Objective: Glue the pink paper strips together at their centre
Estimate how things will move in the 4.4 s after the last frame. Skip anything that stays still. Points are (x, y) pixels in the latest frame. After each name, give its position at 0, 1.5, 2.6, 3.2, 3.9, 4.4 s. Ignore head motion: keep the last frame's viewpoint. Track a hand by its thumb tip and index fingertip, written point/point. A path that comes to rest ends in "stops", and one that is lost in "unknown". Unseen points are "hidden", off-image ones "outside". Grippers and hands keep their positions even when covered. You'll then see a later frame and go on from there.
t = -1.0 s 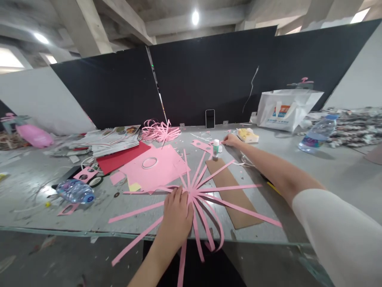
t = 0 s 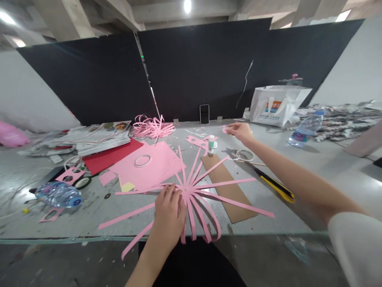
small pink paper disc: (225, 129) (187, 192) (187, 188) (187, 187) (204, 173) (217, 171)
left hand: (179, 199)/(182, 192) (188, 211)/(192, 198) (191, 211)/(193, 198) (190, 211)/(192, 198) (190, 207)/(191, 193) (189, 202)/(192, 192)
right hand: (224, 130)/(226, 130) (188, 190)/(188, 188) (189, 187)/(188, 188) (189, 187)/(187, 187) (205, 173)/(204, 171) (216, 170)/(218, 166)

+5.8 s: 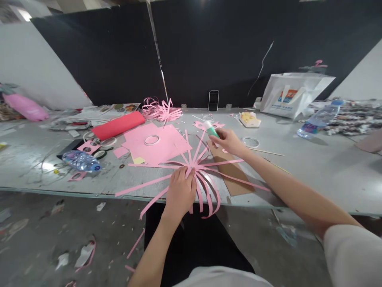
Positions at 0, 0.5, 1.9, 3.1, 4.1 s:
white and green glue bottle: (211, 130) (203, 146) (199, 163) (198, 161) (196, 158)
right hand: (209, 135)/(211, 139) (198, 153)/(202, 152) (200, 168)/(195, 161) (195, 165)/(197, 162) (193, 163)/(195, 160)

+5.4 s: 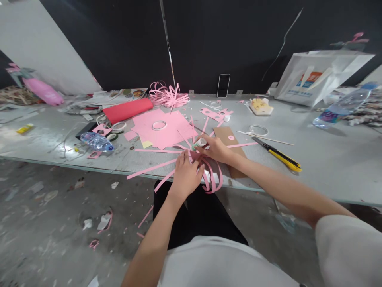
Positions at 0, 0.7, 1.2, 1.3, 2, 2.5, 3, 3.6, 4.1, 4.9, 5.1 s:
white and green glue bottle: (201, 143) (200, 145) (201, 145) (201, 145) (199, 147) (200, 149) (201, 151) (206, 139) (202, 142) stops
left hand: (202, 165)/(201, 157) (202, 166)/(200, 159) (199, 162)/(196, 155) (196, 161)/(195, 154) (203, 169)/(199, 162) stops
right hand: (197, 148)/(197, 144) (198, 149)/(197, 145) (198, 149)/(199, 145) (198, 149)/(199, 145) (196, 151)/(199, 146) (197, 152)/(199, 147) (198, 153)/(200, 150) (200, 145)/(205, 134) (201, 148)/(198, 139) (203, 150)/(197, 144) (203, 148)/(196, 142)

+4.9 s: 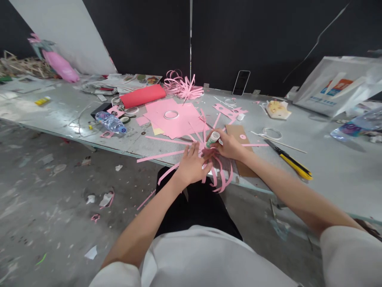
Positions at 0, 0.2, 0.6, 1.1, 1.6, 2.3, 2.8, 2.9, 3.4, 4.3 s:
white and green glue bottle: (213, 140) (211, 138) (207, 135) (211, 133) (215, 131) (225, 124) (215, 133) (215, 133) (210, 136) (208, 135)
right hand: (213, 144)/(208, 137) (213, 142)/(207, 135) (203, 140)/(207, 134) (205, 138)/(212, 132) (208, 129)/(220, 129) (218, 121)/(227, 119) (210, 134)/(215, 128) (207, 137)/(213, 130) (205, 141)/(207, 134) (204, 140)/(204, 133)

